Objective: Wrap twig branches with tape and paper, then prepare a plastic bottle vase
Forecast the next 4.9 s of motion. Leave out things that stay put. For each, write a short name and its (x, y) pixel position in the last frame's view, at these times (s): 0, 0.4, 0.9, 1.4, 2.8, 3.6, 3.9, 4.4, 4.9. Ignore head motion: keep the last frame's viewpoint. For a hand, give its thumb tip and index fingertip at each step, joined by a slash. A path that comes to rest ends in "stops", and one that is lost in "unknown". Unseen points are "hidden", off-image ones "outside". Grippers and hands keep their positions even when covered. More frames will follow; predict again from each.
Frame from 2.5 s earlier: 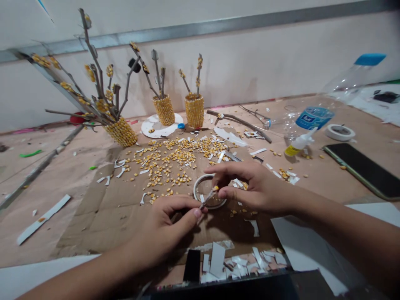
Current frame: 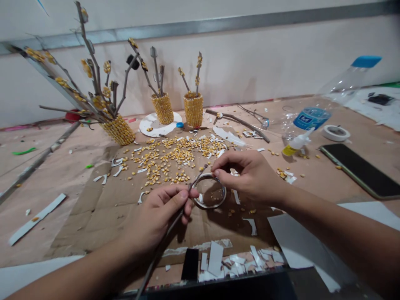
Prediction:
long thin twig: (174, 225) (179, 223) (182, 224) (182, 225) (183, 229) (175, 228) (176, 224) (177, 227) (185, 231)
left hand: (194, 190)/(197, 195) (198, 194)/(200, 199) (199, 196)/(200, 200) (199, 195)/(201, 202) (206, 199)/(205, 206) (200, 193)/(201, 200) (202, 193)/(202, 200) (200, 193)/(200, 200) (203, 198)/(203, 204)
right hand: (215, 172)/(213, 174) (211, 180)/(228, 161) (209, 178)/(226, 167) (208, 177)/(225, 162) (215, 183)/(218, 189) (227, 168)/(229, 174) (232, 175)/(231, 180) (230, 181)/(229, 183) (210, 189)/(214, 191)

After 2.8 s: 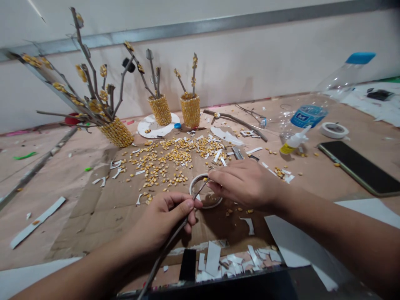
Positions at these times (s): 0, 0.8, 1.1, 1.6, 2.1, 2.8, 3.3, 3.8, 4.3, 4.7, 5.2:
left hand: (201, 201)/(202, 207) (196, 195)/(198, 201) (197, 194)/(198, 201) (196, 194)/(196, 201) (198, 199)/(200, 205) (197, 204)/(200, 208) (198, 207)/(201, 207) (197, 208)/(203, 206) (196, 201)/(191, 204) (193, 196)/(191, 204) (200, 202)/(195, 208)
right hand: (211, 184)/(215, 190) (223, 169)/(225, 175) (229, 175)/(229, 180) (227, 181)/(226, 183) (205, 190)/(209, 192) (206, 185)/(208, 191) (207, 187)/(213, 190) (207, 187)/(205, 177) (222, 159)/(221, 161) (225, 172)/(220, 177) (228, 175)/(229, 180)

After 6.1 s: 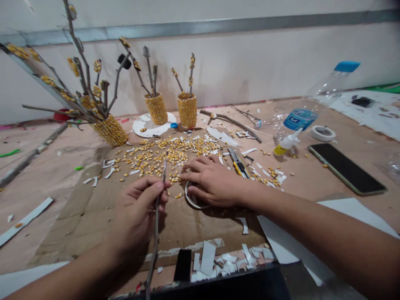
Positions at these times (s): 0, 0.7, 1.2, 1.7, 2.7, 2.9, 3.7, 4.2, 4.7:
long thin twig: (157, 225) (157, 232) (165, 231) (167, 232) (178, 238) (178, 238) (173, 234) (177, 232) (154, 227)
thin white tape roll: (201, 193) (212, 211) (212, 211) (212, 211) (212, 211) (212, 211) (212, 211) (212, 211) (208, 194)
left hand: (174, 184)/(167, 187) (176, 187)/(171, 193) (183, 191)/(181, 199) (189, 192)/(184, 202) (196, 206)/(195, 211) (197, 207)/(196, 215) (192, 200)/(185, 209) (182, 184)/(179, 193) (165, 182)/(171, 186)
right hand: (188, 189)/(180, 180) (198, 189)/(196, 192) (198, 188)/(198, 189) (202, 176)/(196, 184) (201, 182)/(210, 186) (201, 183)/(210, 185) (203, 176)/(209, 182) (210, 201)/(209, 198) (212, 206)/(213, 206)

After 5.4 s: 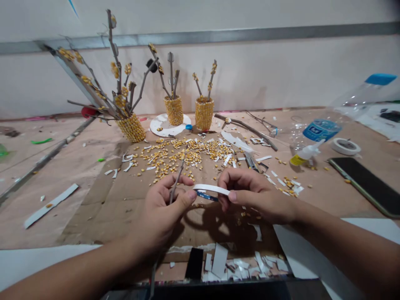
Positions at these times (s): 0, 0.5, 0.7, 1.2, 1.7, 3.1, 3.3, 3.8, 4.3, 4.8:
long thin twig: (165, 218) (173, 212) (174, 211) (178, 215) (174, 211) (182, 219) (186, 219) (191, 217) (185, 217) (185, 216)
thin white tape roll: (212, 193) (217, 187) (217, 187) (219, 183) (220, 191) (227, 194) (228, 197) (224, 201) (221, 206) (220, 212)
left hand: (198, 188)/(189, 185) (204, 200)/(200, 191) (205, 202)/(201, 191) (210, 207)/(203, 208) (205, 196)/(196, 200) (197, 193)/(201, 203) (203, 195)/(206, 207) (197, 187)/(205, 214) (194, 186)/(200, 221) (204, 198)/(185, 189)
right hand: (222, 198)/(224, 198) (218, 206)/(221, 206) (219, 207)/(222, 207) (220, 201)/(223, 204) (216, 213)/(212, 213) (217, 191)/(218, 193) (214, 196)/(215, 196) (211, 199)/(210, 201) (211, 206)/(204, 198) (211, 208)/(207, 209)

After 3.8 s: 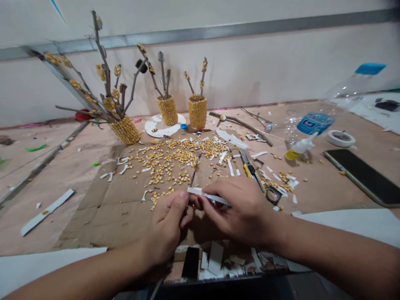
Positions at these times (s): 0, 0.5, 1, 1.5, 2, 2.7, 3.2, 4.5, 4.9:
thin white tape roll: (216, 200) (212, 205) (212, 211) (212, 213) (205, 215) (208, 212) stops
left hand: (188, 187)/(198, 214) (186, 187)/(194, 221) (195, 198)/(178, 190) (192, 201)/(184, 193) (190, 195)/(188, 191) (192, 189)/(188, 196) (195, 191)/(189, 201) (193, 198)/(193, 188) (191, 198)/(193, 183)
right hand: (203, 199)/(203, 200) (202, 206)/(195, 198) (202, 207)/(199, 209) (202, 211)/(199, 213) (205, 220)/(191, 218) (203, 216)/(194, 208) (204, 213)/(188, 199) (209, 211)/(197, 200) (209, 214)/(196, 204)

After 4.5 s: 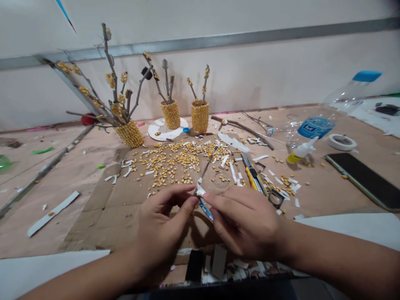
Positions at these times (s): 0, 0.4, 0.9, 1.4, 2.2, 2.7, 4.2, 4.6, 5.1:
thin white tape roll: (211, 212) (211, 213) (210, 208) (209, 206) (208, 205) (207, 205) hidden (207, 198) (208, 201)
left hand: (197, 200)/(197, 190) (195, 200)/(197, 185) (196, 195)/(187, 184) (204, 195)/(193, 198) (194, 192)/(195, 193) (197, 191)/(194, 190) (200, 196)/(195, 199) (202, 202)/(195, 200) (200, 195)/(195, 201)
right hand: (213, 213)/(202, 202) (213, 216)/(200, 206) (211, 211)/(198, 200) (211, 207)/(198, 197) (210, 205)/(198, 192) (208, 207)/(196, 192) (212, 208)/(198, 200) (212, 215)/(195, 201) (195, 200)/(205, 209)

